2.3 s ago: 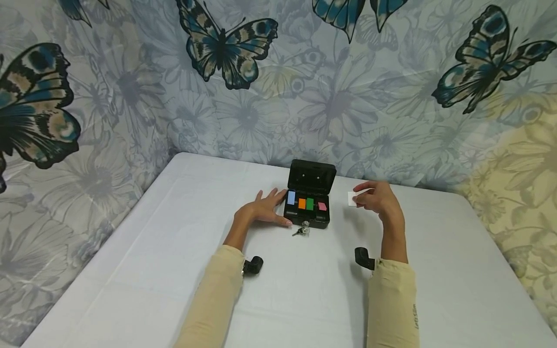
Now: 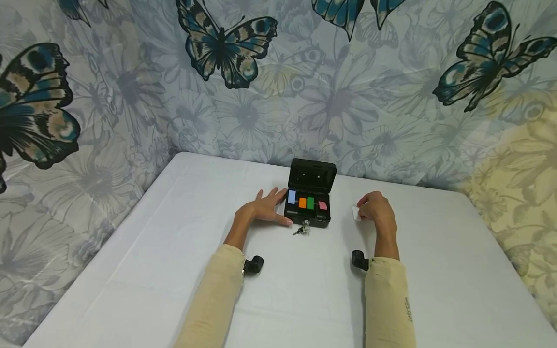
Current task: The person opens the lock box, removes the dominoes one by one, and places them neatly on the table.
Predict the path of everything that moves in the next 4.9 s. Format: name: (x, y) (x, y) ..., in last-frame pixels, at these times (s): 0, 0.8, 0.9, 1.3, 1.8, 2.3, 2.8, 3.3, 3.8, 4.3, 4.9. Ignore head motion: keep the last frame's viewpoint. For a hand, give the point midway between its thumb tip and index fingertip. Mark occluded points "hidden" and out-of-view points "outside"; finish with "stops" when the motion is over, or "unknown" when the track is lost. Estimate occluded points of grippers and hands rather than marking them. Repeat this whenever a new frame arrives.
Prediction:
right hand: (368, 211) (369, 211) (370, 211) (369, 206) (368, 204) (367, 203) (360, 200) (353, 197) (348, 195) (341, 193) (335, 189)

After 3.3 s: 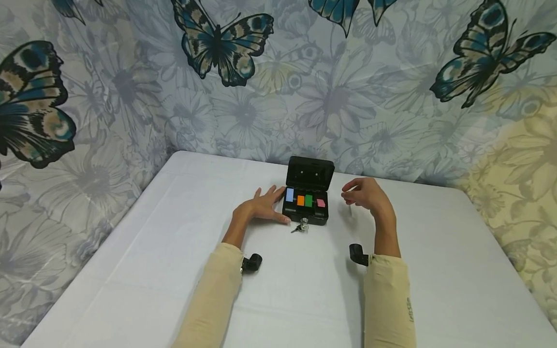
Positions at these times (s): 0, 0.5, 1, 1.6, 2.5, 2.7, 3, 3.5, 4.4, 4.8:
right hand: (351, 194) (345, 192) (339, 191) (332, 187) (315, 188) (312, 188) (307, 190) (303, 191) stops

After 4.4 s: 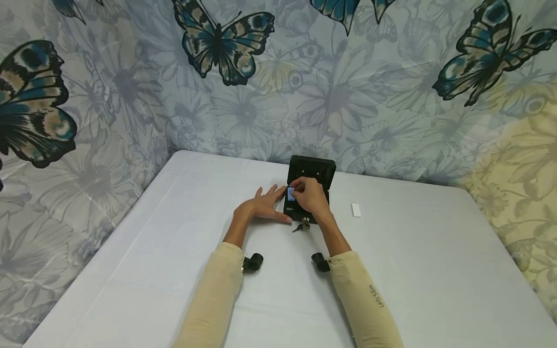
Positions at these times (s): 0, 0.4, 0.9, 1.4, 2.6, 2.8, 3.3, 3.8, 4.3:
light blue domino: (291, 194) (291, 194) (289, 193) (290, 192) (292, 191) (294, 187) (301, 181) stops
right hand: (299, 189) (301, 190) (297, 190) (296, 190) (300, 188) (304, 184) (312, 179) stops

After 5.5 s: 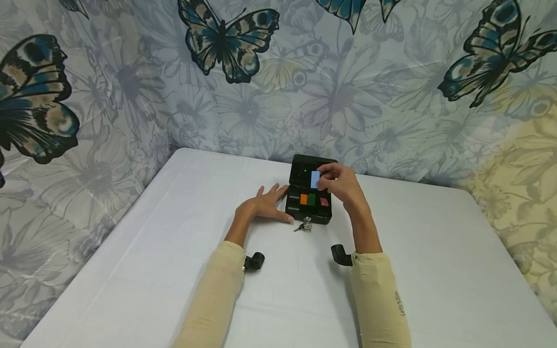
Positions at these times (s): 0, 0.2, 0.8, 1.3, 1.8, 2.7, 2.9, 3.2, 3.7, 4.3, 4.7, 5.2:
light blue domino: (315, 180) (317, 180) (321, 179) (324, 178) (332, 178) (351, 183) (358, 187) (366, 195) (369, 204) (367, 209) stops
right hand: (326, 178) (329, 178) (333, 176) (336, 176) (344, 175) (364, 181) (370, 185) (378, 192) (381, 203) (381, 209) stops

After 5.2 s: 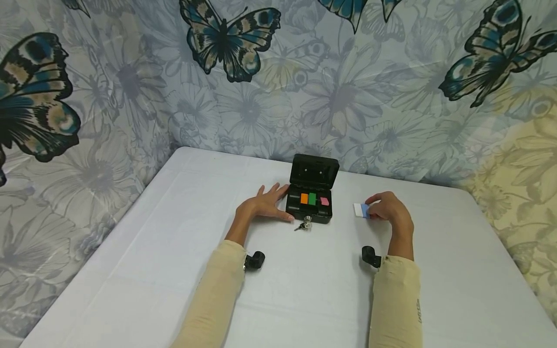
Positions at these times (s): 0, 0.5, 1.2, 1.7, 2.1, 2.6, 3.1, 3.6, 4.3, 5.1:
right hand: (377, 209) (378, 207) (370, 197) (353, 193) (341, 196) (338, 200) (337, 199) (332, 202) (326, 199) (323, 198)

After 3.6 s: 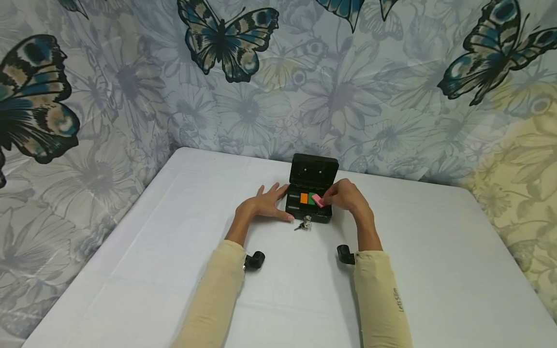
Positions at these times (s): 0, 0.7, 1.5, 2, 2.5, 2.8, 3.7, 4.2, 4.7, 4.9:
pink domino: (319, 200) (318, 200) (317, 199) (320, 196) (326, 192) (332, 190) (357, 193) (369, 199) (373, 207) (374, 208)
right hand: (332, 201) (326, 198) (323, 197) (326, 191) (333, 187) (339, 186) (365, 189) (378, 195) (382, 202) (383, 204)

